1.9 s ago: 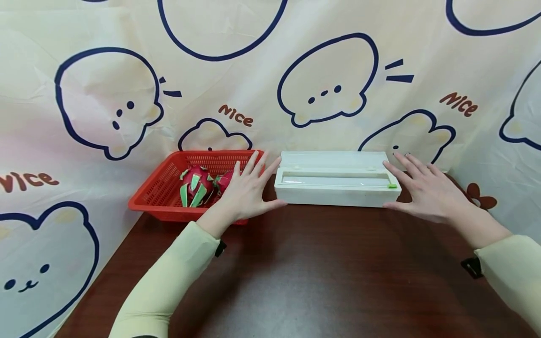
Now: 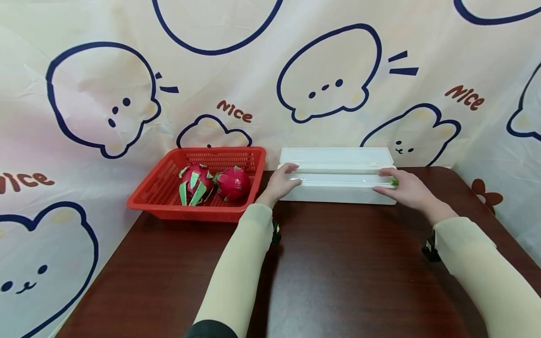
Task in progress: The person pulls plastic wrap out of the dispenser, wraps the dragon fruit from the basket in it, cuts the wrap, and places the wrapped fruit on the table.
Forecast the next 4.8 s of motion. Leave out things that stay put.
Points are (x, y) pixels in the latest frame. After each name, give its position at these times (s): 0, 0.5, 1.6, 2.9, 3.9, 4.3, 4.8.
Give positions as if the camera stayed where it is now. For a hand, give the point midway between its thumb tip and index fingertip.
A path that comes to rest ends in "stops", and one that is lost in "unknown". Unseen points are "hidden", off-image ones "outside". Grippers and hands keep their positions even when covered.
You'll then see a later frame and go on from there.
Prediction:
clear plastic wrap sheet: (338, 177) (337, 177) (338, 173) (340, 163) (343, 153) (344, 148) (345, 142)
left hand: (295, 174) (295, 173) (295, 169) (295, 148) (296, 127) (294, 117) (295, 101)
right hand: (372, 180) (370, 177) (372, 170) (380, 147) (391, 126) (396, 114) (402, 97)

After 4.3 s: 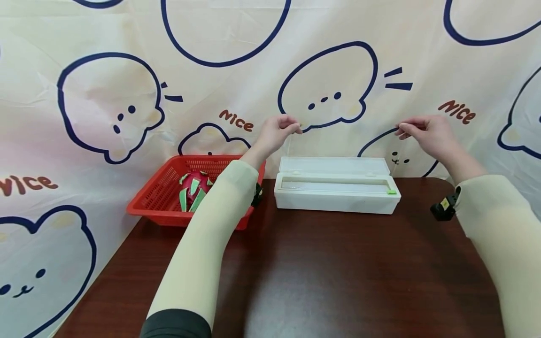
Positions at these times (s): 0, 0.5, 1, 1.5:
clear plastic wrap sheet: (342, 157) (344, 151) (346, 143) (348, 137)
left hand: (295, 126) (296, 111) (293, 97) (293, 83)
right hand: (392, 125) (397, 109) (403, 93) (412, 77)

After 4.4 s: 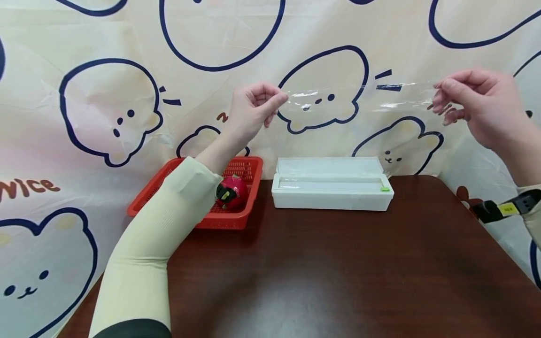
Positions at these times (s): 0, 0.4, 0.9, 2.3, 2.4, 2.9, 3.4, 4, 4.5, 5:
clear plastic wrap sheet: (348, 129) (344, 159) (341, 205) (337, 244) (338, 246) (338, 255) (338, 258) stops
left hand: (281, 98) (274, 140) (279, 199) (282, 289) (282, 294) (279, 313) (281, 313) (290, 269) (292, 245) (287, 250)
right hand: (430, 87) (420, 130) (404, 181) (393, 281) (393, 288) (399, 315) (400, 300) (374, 251) (362, 233) (366, 241)

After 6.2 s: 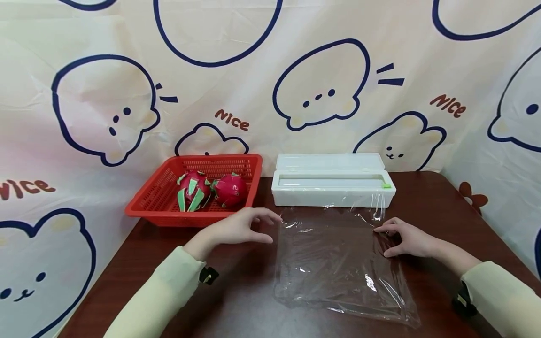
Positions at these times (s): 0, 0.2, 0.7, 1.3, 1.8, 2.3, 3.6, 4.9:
pink dragon fruit with green tips: (231, 190) (231, 190) (231, 190) (231, 190) (231, 190) (233, 188) (233, 186) (245, 166)
left hand: (271, 229) (259, 213) (231, 176) (223, 172) (228, 180) (231, 185) (233, 186) (243, 167)

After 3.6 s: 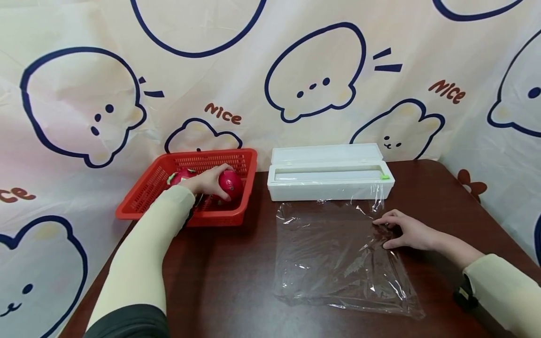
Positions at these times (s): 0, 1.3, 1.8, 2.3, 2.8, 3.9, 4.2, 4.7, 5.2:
pink dragon fruit with green tips: (227, 185) (237, 166) (267, 177) (295, 195) (313, 213) (325, 240) stops
left hand: (227, 184) (236, 165) (266, 175) (294, 195) (311, 214) (325, 240) (327, 240) (321, 238) (320, 239)

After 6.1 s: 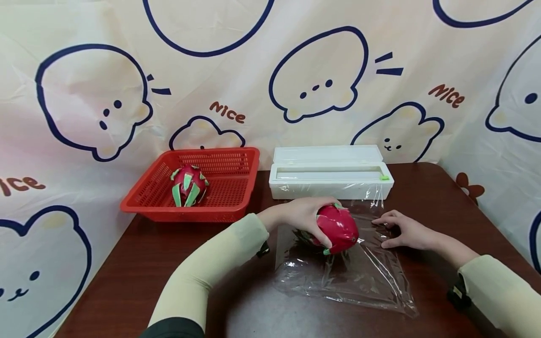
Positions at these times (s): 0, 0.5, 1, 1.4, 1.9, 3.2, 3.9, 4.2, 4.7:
left hand: (333, 229) (334, 229) (331, 232) (329, 234) (320, 229) (286, 282) (277, 289) (277, 287) (276, 277)
right hand: (370, 234) (370, 235) (372, 235) (375, 232) (383, 232) (395, 294) (399, 316) (399, 309) (401, 285)

